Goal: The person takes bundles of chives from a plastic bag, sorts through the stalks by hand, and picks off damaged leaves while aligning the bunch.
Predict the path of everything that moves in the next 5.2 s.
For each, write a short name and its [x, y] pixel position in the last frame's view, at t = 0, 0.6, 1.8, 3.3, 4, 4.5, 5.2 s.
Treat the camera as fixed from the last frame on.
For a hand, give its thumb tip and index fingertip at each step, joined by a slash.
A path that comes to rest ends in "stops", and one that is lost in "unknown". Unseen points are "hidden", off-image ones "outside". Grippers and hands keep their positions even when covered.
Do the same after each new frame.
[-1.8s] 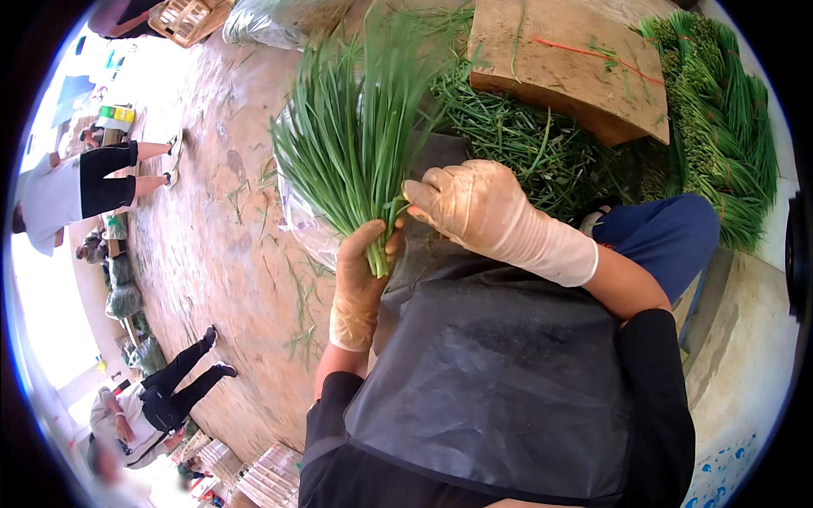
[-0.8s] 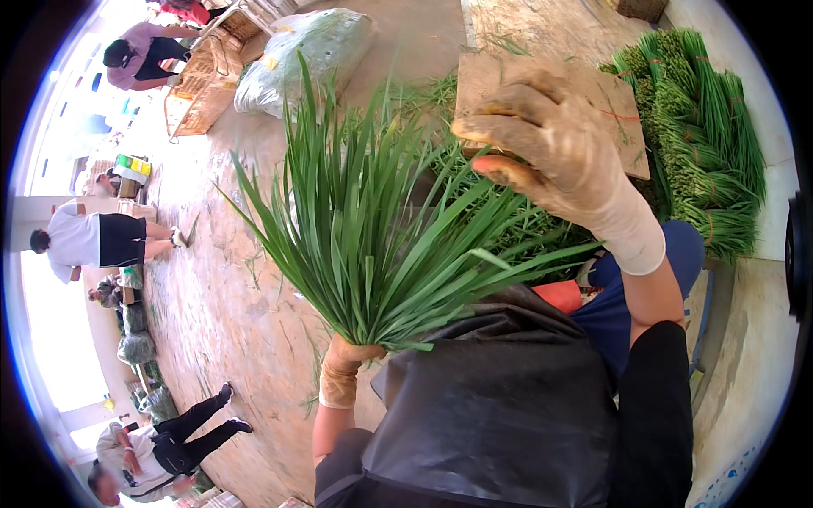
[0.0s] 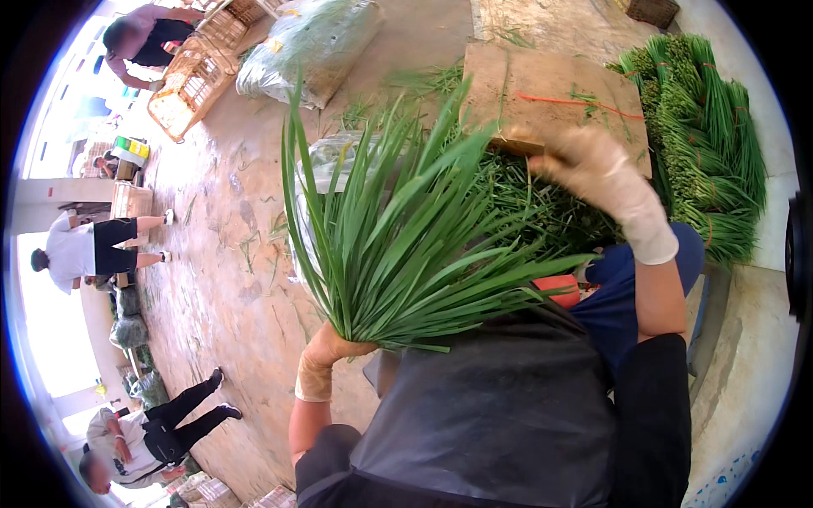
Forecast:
bunch of green chives: [387, 248] [417, 261] [467, 93] [384, 57] [321, 116] [326, 125] [355, 113]
left hand: [383, 337]/[385, 312] [384, 344]/[386, 317] [497, 197]/[483, 176] [374, 44]/[392, 15] [340, 97]/[339, 82] [352, 111]/[351, 89] [391, 165]/[403, 102]
right hand: [536, 162]/[524, 131] [515, 142]/[503, 129] [438, 169]/[480, 95] [536, 165]/[518, 176] [456, 214]/[454, 200] [447, 144]/[455, 125] [458, 180]/[471, 127]

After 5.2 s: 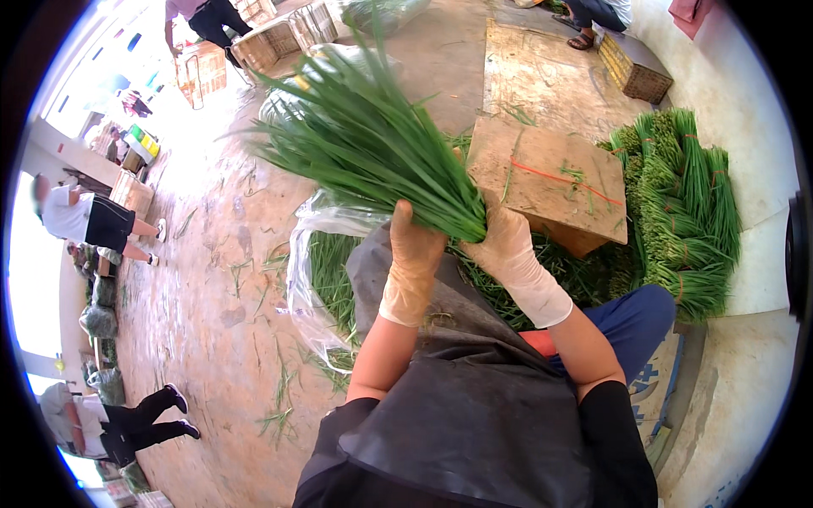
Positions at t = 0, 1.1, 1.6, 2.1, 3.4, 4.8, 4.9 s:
bunch of green chives: [387, 159] [434, 158] [431, 155] [444, 157] [585, 97] [488, 168] [488, 168]
left hand: [416, 204]/[428, 157] [478, 237]/[470, 208] [468, 231]/[463, 212] [451, 224]/[448, 186] [471, 141]/[463, 112] [403, 339]/[365, 318] [413, 343]/[379, 322]
right hand: [460, 229]/[476, 186] [475, 218]/[486, 214] [514, 240]/[528, 200] [508, 264]/[514, 252] [577, 161]/[590, 156] [395, 299]/[362, 294] [395, 300]/[374, 299]

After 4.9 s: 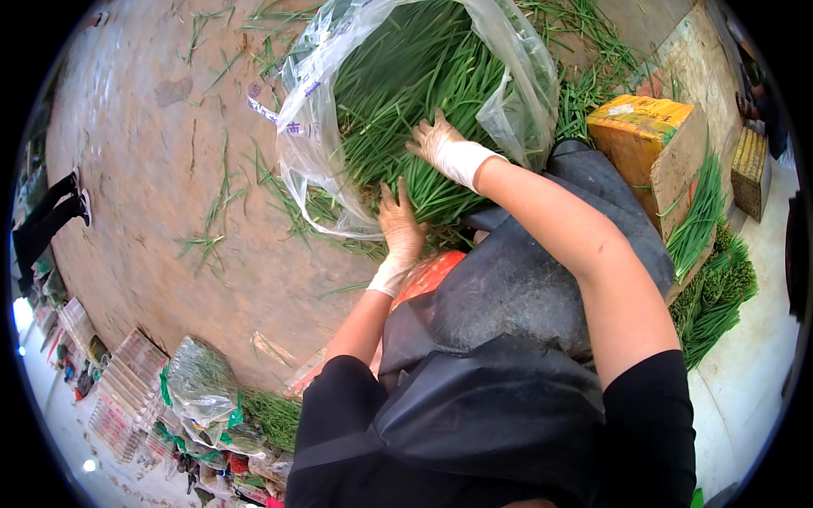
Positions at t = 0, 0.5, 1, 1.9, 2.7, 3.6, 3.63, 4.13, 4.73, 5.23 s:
bunch of green chives: hidden [429, 177] [359, 133] [399, 60] outside [216, 93] [207, 98] [116, 132] hidden [747, 348]
left hand: [425, 224]/[397, 179] [406, 208]/[373, 180] [316, 110]/[336, 107] [456, 94]/[366, 32] [361, 125]/[349, 127] [130, 154]/[138, 116] [120, 165]/[128, 125] [41, 224]/[45, 162] unknown
right hand: [437, 165]/[406, 143] [454, 178]/[404, 145] [386, 135]/[343, 88] [395, 106]/[371, 29] unknown

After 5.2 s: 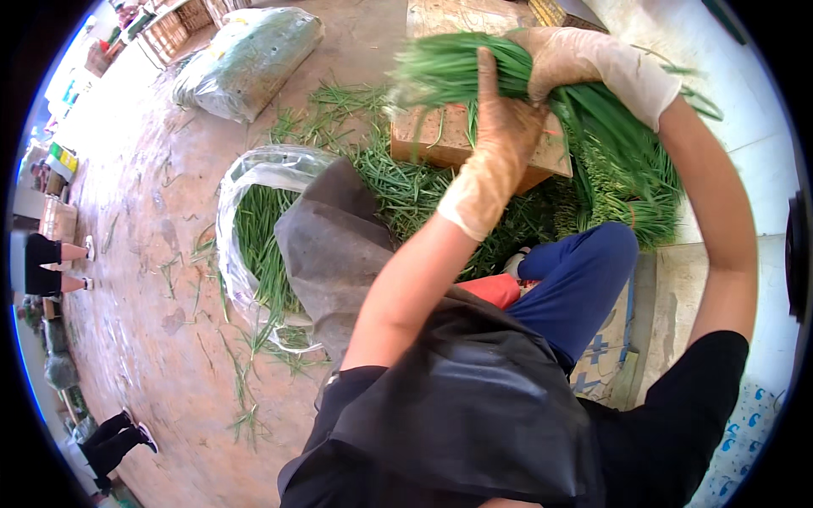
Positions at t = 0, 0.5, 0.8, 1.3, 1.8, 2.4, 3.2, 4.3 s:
bunch of green chives: [527, 74] [517, 83] [484, 111] [469, 132] [578, 127] [400, 158] [316, 291] [332, 304]
left hand: [478, 54]/[510, 48] [443, 104]/[470, 91] [501, 111]/[518, 110] [385, 229]/[395, 218] [293, 172]/[306, 164] [410, 270]/[406, 261] [307, 374]/[298, 365] [304, 375]/[294, 346]
right hand: [528, 81]/[503, 52] [483, 116]/[476, 107] [495, 150]/[469, 88] [494, 119]/[461, 108] [622, 75]/[590, 52] [428, 155]/[398, 131] [369, 213]/[369, 181] [413, 191]/[409, 185]

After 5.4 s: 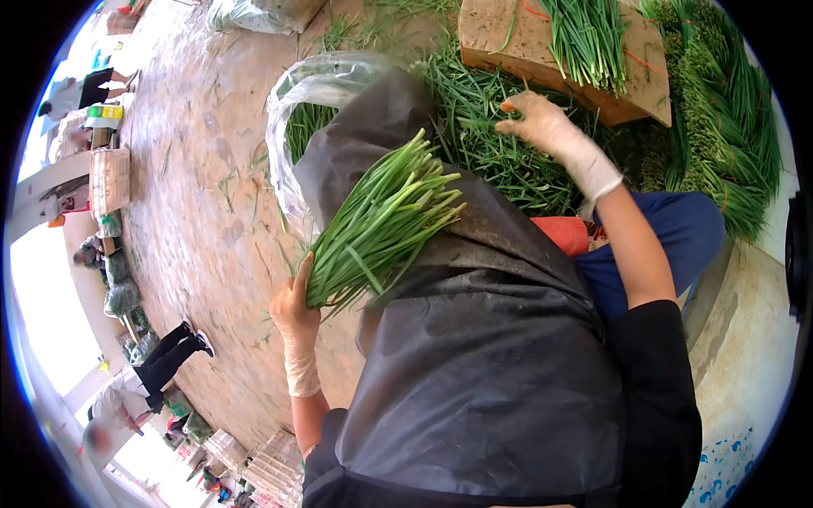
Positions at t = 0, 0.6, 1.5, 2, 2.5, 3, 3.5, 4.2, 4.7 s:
left hand: [309, 291]/[307, 257] [325, 290]/[318, 254] [339, 292]/[323, 258] [340, 291]/[328, 258] [345, 292]/[336, 263] [352, 295]/[339, 263] [354, 310]/[356, 289] [351, 314]/[356, 298] [359, 307]/[359, 289]
right hand: [480, 127]/[481, 121] [414, 184]/[414, 164] [434, 195]/[444, 163] [396, 177]/[390, 168] [403, 171]/[420, 124] [398, 190]/[418, 170] [411, 158]/[412, 136] [477, 102]/[491, 92] [416, 214]/[421, 204]

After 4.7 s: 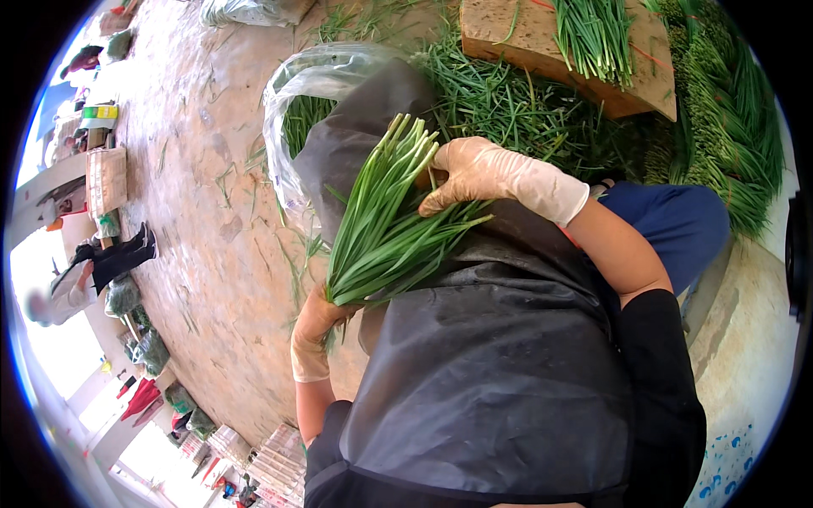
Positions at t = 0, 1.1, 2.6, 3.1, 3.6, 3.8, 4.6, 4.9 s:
bunch of green chives: [387, 222] [390, 225] [380, 220] [382, 211] [370, 214] [375, 219] [373, 226] [372, 228]
left hand: [364, 302]/[364, 283] [363, 295]/[362, 289] [366, 305]/[366, 271] [365, 304]/[365, 274] [359, 306]/[364, 269] [360, 309]/[364, 276] [356, 317]/[358, 279] [359, 316]/[360, 276]
right hand: [425, 207]/[430, 197] [409, 154]/[399, 154] [434, 178]/[461, 168] [461, 135]/[453, 144] [402, 198]/[398, 171] [421, 162]/[413, 165] [478, 100]/[478, 100] [410, 193]/[410, 184]

